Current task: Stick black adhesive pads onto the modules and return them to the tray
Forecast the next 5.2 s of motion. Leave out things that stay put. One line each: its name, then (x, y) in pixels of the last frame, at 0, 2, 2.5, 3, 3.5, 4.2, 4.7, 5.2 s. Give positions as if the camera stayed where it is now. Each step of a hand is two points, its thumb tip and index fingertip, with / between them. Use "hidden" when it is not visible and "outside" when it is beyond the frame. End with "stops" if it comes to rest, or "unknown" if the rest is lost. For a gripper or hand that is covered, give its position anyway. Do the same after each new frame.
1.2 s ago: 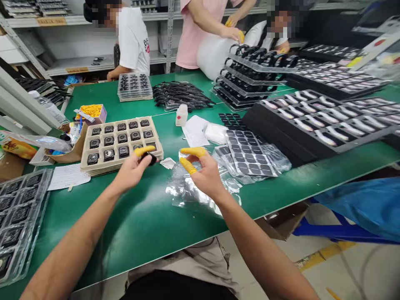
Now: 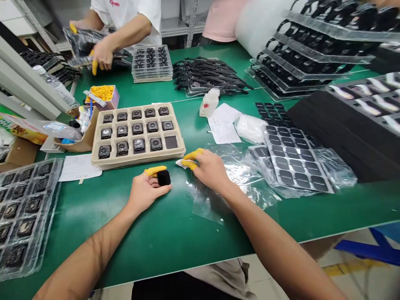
black watch module: (163, 178) (160, 173) (162, 175) (141, 182) (118, 159) (141, 175) (156, 186) (160, 192)
clear sheet of black pads: (295, 158) hidden (316, 156) (244, 190) (163, 206) (165, 215) (168, 222) (171, 221)
small white wiping cloth: (182, 163) (214, 131) stops
left hand: (173, 187)/(164, 171) (169, 181)/(159, 168) (171, 183)/(161, 171) (148, 204)/(147, 174) (150, 174)/(146, 168) (150, 179)/(145, 165) (169, 191)/(160, 165) (171, 197)/(168, 180)

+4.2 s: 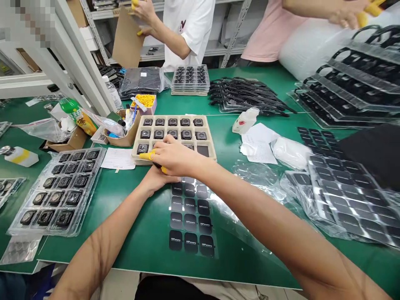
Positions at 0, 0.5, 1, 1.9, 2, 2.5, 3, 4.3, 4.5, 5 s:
black watch module: (173, 174) (185, 187) (188, 194) (192, 184) (185, 177) (185, 177) (186, 182) (189, 183) (191, 187) (185, 177)
clear sheet of black pads: (191, 217) (193, 224) (197, 223) (197, 216) (197, 216) (197, 216) (197, 216) (194, 213) (197, 205) (191, 204)
small white wiping cloth: (248, 150) (248, 150) (248, 150) (248, 150) (247, 150) (242, 157) hidden (230, 162) stops
black adhesive pad: hidden hidden hidden hidden hidden hidden hidden (214, 182) (216, 175) (201, 172)
left hand: (181, 179)/(177, 166) (197, 195)/(191, 169) (198, 201)/(198, 184) (196, 193)/(192, 176) (194, 186)/(187, 172) (193, 185)/(184, 170) (190, 190)/(189, 178) (192, 190)/(189, 175) (194, 197)/(192, 178) (192, 186)/(186, 169)
right hand: (163, 163)/(155, 165) (190, 183)/(195, 174) (191, 192)/(193, 169) (206, 173)/(207, 167) (239, 154)/(240, 152) (232, 151)/(234, 150) (190, 176)/(187, 178) (203, 183)/(204, 181) (206, 179)/(205, 175) (208, 170)/(210, 165)

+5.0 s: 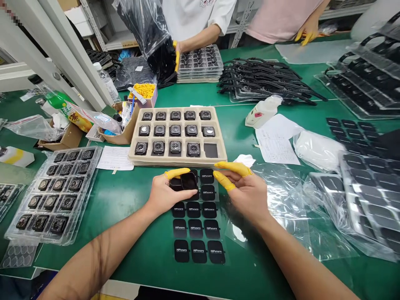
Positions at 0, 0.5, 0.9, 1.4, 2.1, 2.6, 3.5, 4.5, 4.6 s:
black watch module: (188, 181) (190, 183) (191, 184) (193, 189) (192, 183) (196, 190) (197, 190) (211, 150) (212, 150)
clear sheet of black pads: (196, 215) (196, 213) (194, 214) (192, 217) (195, 224) stops
black adhesive pad: (207, 176) (208, 176) (207, 176) (207, 179) (201, 185) (196, 190) (197, 190) (212, 149) (212, 149)
left hand: (196, 192)/(189, 172) (196, 192)/(190, 173) (197, 192)/(191, 174) (200, 196)/(195, 180) (199, 195)/(193, 175) (200, 200)/(199, 181) stops
right hand: (216, 174)/(218, 168) (212, 175)/(215, 167) (210, 176)/(214, 170) (209, 178)/(216, 170) (244, 184)/(248, 186) (198, 183)/(202, 183) (196, 185)/(201, 184) (206, 140)/(209, 138) (197, 145)/(199, 144)

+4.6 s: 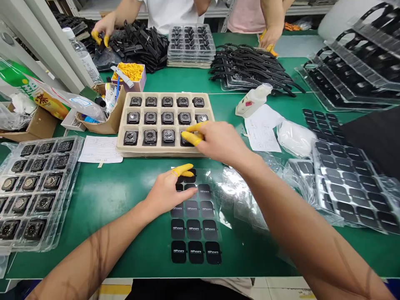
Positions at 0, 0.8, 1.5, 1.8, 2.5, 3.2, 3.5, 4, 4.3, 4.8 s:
black watch module: (186, 138) (187, 178) (188, 174) (189, 177) (185, 173) (177, 162) (190, 178) (191, 181) stops
clear sheet of black pads: (194, 217) (194, 217) (194, 217) (194, 217) (195, 211) (197, 203) (195, 217) stops
small white wiping cloth: (236, 153) (236, 153) (232, 155) (193, 185) (236, 157) stops
left hand: (194, 190)/(192, 169) (194, 189)/(186, 164) (194, 185)/(187, 167) (193, 189)/(190, 170) (196, 182)/(186, 166) (189, 172)/(178, 157) (196, 188)/(189, 169) (196, 190)/(190, 170) (196, 191)/(191, 171) (200, 195)/(193, 172)
right hand: (191, 134)/(192, 134) (189, 174)/(187, 171) (232, 157)/(233, 150) (203, 173)/(200, 173) (202, 175)/(198, 167) (204, 171)/(204, 175) (203, 175)/(203, 172) (192, 178)/(195, 174) (192, 178)/(196, 174) (190, 177)/(195, 164)

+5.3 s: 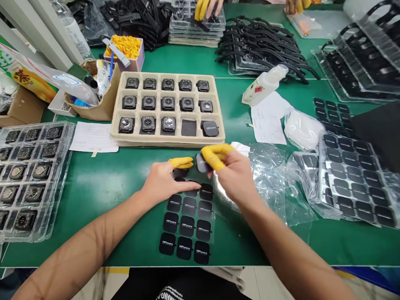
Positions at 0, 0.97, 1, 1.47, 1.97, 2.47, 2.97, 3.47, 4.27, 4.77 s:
black watch module: (203, 163) (187, 126) stops
black watch module: (168, 125) (190, 160) (189, 166) (188, 171) (182, 163) (180, 160) (181, 171) (181, 173) (181, 167) (184, 163)
small white wiping cloth: (241, 149) (241, 149) (241, 149) (241, 149) (241, 149) (237, 144) (182, 167) (181, 171) (182, 165) (196, 147)
black adhesive pad: (202, 163) (187, 125) stops
left hand: (198, 187)/(193, 163) (193, 176)/(186, 157) (193, 178)/(186, 158) (189, 178)/(184, 165) (189, 172)/(185, 158) (187, 170)/(173, 154) (189, 177)/(184, 163) (188, 175)/(185, 160) stops
right hand: (198, 151)/(200, 150) (187, 160)/(188, 151) (188, 163)/(189, 154) (184, 173)/(188, 162) (215, 157)/(207, 155) (232, 147)/(232, 140) (183, 170)/(181, 165) (189, 168)/(184, 165) (189, 163)/(188, 162) (207, 149)/(205, 147)

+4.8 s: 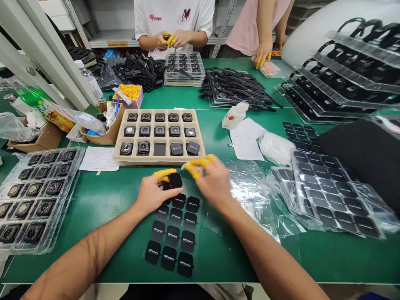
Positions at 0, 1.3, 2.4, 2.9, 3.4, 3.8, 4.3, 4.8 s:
black watch module: (175, 180) (182, 195) (177, 189) (178, 184) (177, 187) (177, 186) (177, 189) (175, 184)
clear sheet of black pads: (174, 225) (195, 221) (180, 214) stops
small white wiping cloth: (186, 166) (225, 150) stops
black adhesive pad: hidden hidden (208, 174) (178, 185) (177, 187) (177, 186) (177, 189) (175, 183)
left hand: (181, 191)/(177, 176) (185, 207)/(186, 185) (183, 201)/(182, 181) (180, 195)/(178, 176) (181, 197)/(181, 177) (181, 197)/(182, 177) (180, 198)/(180, 178) (180, 195)/(182, 178)
right hand: (192, 168)/(191, 166) (191, 181)/(187, 185) (207, 165)/(201, 168) (179, 183)/(183, 183) (177, 185)/(183, 185) (177, 185)/(184, 185) (177, 183)/(182, 186) (174, 183)/(183, 178)

